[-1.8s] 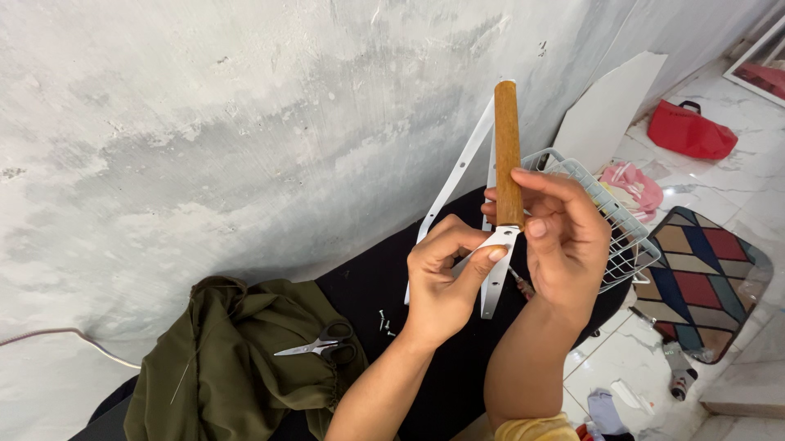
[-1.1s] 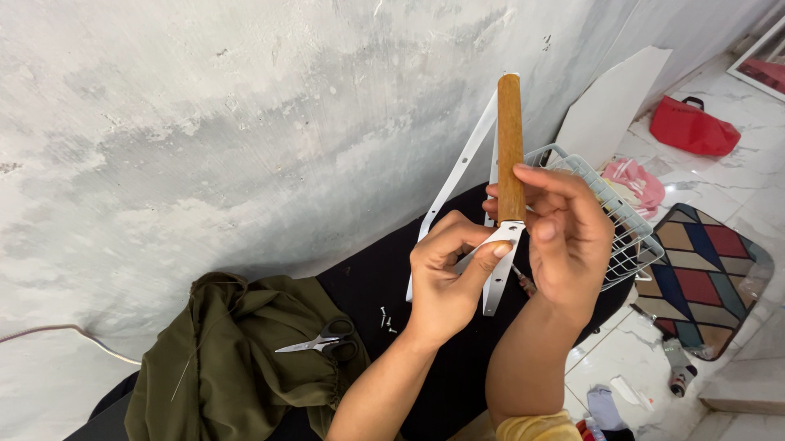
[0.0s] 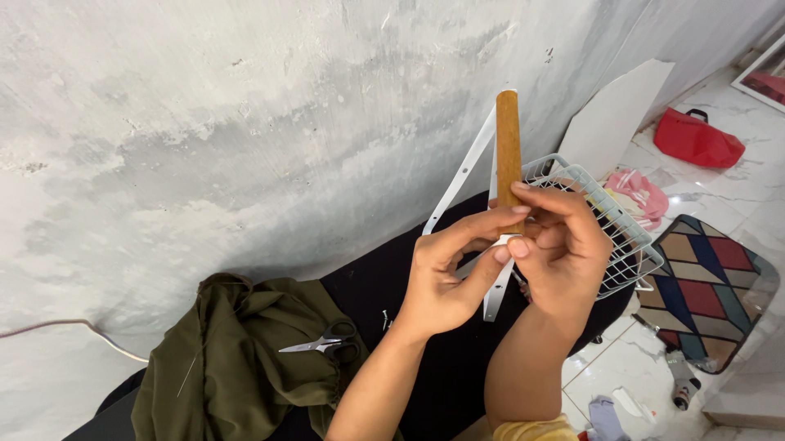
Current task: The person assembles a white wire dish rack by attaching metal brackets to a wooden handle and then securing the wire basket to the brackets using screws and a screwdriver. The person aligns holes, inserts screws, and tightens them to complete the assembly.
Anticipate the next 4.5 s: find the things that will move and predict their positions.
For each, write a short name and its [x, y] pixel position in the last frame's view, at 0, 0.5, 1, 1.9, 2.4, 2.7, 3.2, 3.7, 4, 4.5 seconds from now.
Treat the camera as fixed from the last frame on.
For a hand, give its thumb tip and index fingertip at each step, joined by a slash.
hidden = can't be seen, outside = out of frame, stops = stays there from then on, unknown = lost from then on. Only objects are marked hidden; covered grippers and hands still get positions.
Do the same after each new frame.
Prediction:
white metal bracket frame with wooden handle: [508, 184] [508, 180] [507, 203] [506, 201] [507, 194] [516, 187] [523, 181] [534, 182] [533, 183] [526, 183]
small silver screw: hidden hidden hidden hidden [455, 324] [544, 263] [543, 234] [563, 240] stops
left hand: [509, 249]/[516, 212] [507, 230]/[516, 192] [510, 219]/[513, 188] [508, 215]/[512, 189] [507, 218]/[513, 181] [514, 226]/[525, 188] [541, 241]/[548, 198] [550, 251]/[564, 202] [552, 248]/[563, 204] [546, 248]/[556, 203]
right hand: [513, 240]/[530, 191] [562, 253]/[550, 203] [469, 328]/[472, 322] [374, 333]/[380, 326] [453, 321]/[456, 317] [550, 267]/[549, 257] [556, 244]/[560, 236] [556, 245]/[582, 241] [566, 241]/[584, 239] [557, 243]/[575, 243]

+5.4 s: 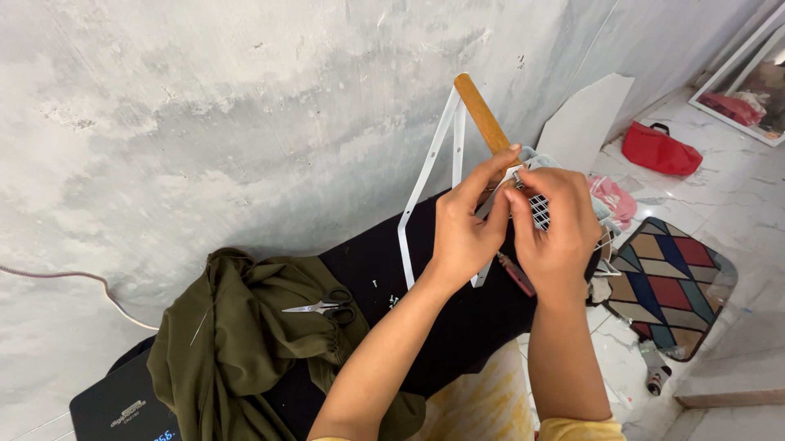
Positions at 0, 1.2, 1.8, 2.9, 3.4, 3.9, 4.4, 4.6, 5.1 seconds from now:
small silver screw: [516, 179] hidden hidden [529, 164] stops
screwdriver with translucent red handle: [512, 269] [512, 269] [512, 269] [646, 269] [621, 243] [608, 247] stops
left hand: [510, 188]/[514, 148] [521, 190]/[526, 155] [520, 189]/[525, 155] [526, 171]/[526, 140] [527, 171]/[529, 140] [524, 169]/[525, 137] [525, 170]/[527, 139] stops
right hand: [513, 184]/[528, 175] [527, 172]/[544, 184] [527, 179]/[544, 182] [665, 302]/[697, 292] [630, 269]/[663, 261] [613, 282]/[650, 266] [630, 268]/[656, 267] [625, 265]/[664, 253] [629, 269]/[670, 256]

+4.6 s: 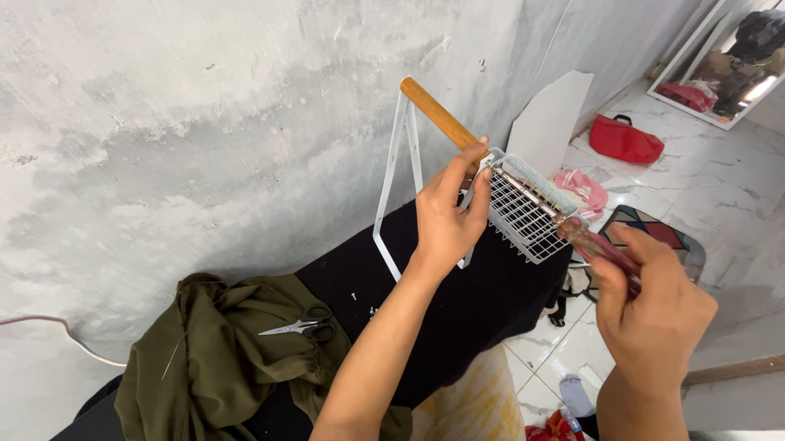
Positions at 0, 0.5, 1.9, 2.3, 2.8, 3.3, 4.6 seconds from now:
right hand: [591, 254]/[625, 238] [594, 257]/[630, 241] [589, 255]/[614, 253] [572, 263]/[618, 237] [586, 259]/[609, 244] [579, 264]/[600, 265] [570, 271]/[606, 241]

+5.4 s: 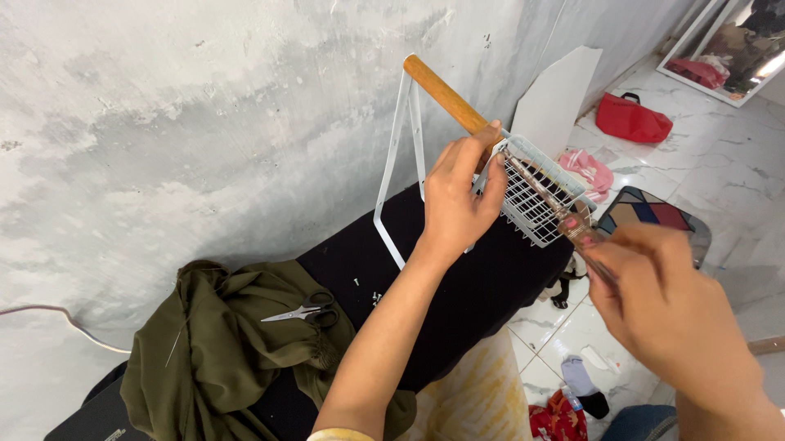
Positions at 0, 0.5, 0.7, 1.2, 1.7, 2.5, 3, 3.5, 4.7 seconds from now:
small silver screw: [502, 147] [501, 149] [501, 147] [504, 148] [509, 149] [507, 147] [505, 149] [509, 150] [489, 135]
screwdriver with translucent red handle: [573, 225] [590, 211] [578, 215] [588, 205] [578, 222] [583, 219] [582, 217] [586, 218] [546, 275]
left hand: [499, 157]/[498, 124] [498, 159]/[499, 135] [499, 157]/[498, 130] [500, 159]/[501, 129] [504, 161]/[505, 130] [504, 156]/[505, 135] [503, 158]/[503, 141] [506, 161]/[511, 136] [451, 200]/[447, 197]
right hand: [587, 265]/[602, 246] [623, 236]/[632, 213] [593, 260]/[613, 224] [623, 227]/[621, 212] [591, 261]/[612, 224] [600, 249]/[619, 222] [593, 259]/[597, 216] [605, 242]/[601, 217] [557, 292]/[553, 273]

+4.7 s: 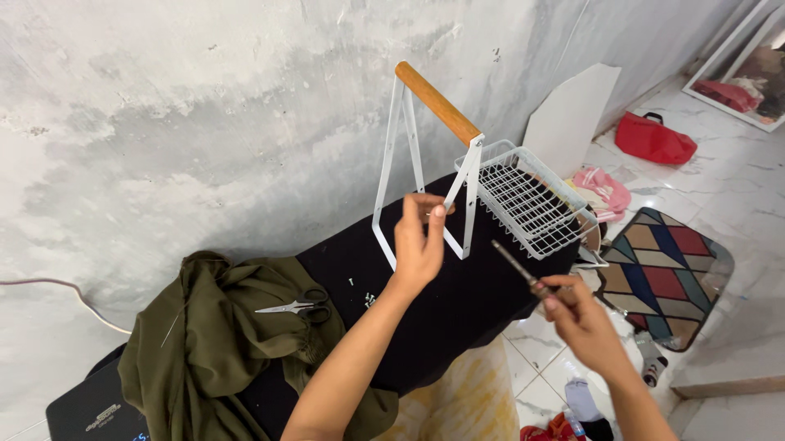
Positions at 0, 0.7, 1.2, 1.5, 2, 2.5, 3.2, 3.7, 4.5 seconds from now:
white metal bracket frame with wooden handle: [444, 115] [462, 110] [470, 103] [472, 99] [468, 154] [468, 154] [468, 154] [459, 156] [446, 157]
small silver screw: [477, 141] [496, 139] [505, 136] [507, 134] [506, 100] hidden hidden [480, 113] [460, 122]
screwdriver with translucent red handle: [535, 284] [459, 291] [455, 284] stops
left hand: [440, 204]/[437, 200] [413, 211]/[434, 209] [405, 200]/[414, 205] [413, 206]/[419, 209] [389, 233]/[389, 224] [342, 285]/[341, 277] [406, 291]/[386, 262] [414, 256]/[418, 258] [408, 255]/[409, 270]
right hand: [545, 302]/[543, 284] [466, 304]/[470, 283] [462, 292]/[468, 283] [463, 292]/[469, 285] [461, 285]/[465, 278] [366, 296]/[366, 290] [497, 236]/[521, 219] [458, 247]/[462, 224] [543, 210]/[549, 212]

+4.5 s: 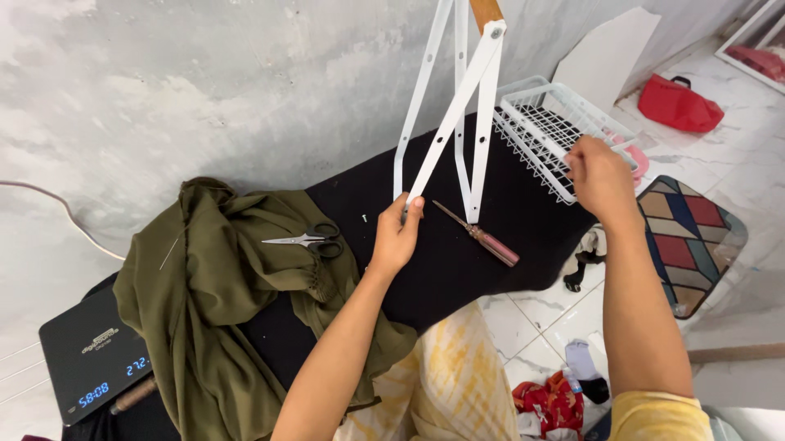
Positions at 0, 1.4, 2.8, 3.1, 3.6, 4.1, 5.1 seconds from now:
screwdriver with translucent red handle: [480, 236] [480, 236] [480, 236] [492, 241] [583, 230] [701, 217] [616, 167]
large white wire basket: [567, 137] [687, 163] [653, 137] [677, 188] [599, 231] [570, 189] [524, 183]
left hand: [421, 197]/[421, 215] [566, 223]/[577, 193] [644, 240]/[688, 233] [653, 297]/[682, 294] [582, 332]/[599, 333] [525, 274]/[553, 261] [403, 214]/[397, 178]
right hand: [570, 157]/[576, 160] [707, 221]/[727, 237] [519, 235]/[529, 208] [503, 273]/[501, 244] [689, 301]/[658, 276] [647, 242]/[652, 225] [625, 163]/[600, 174]

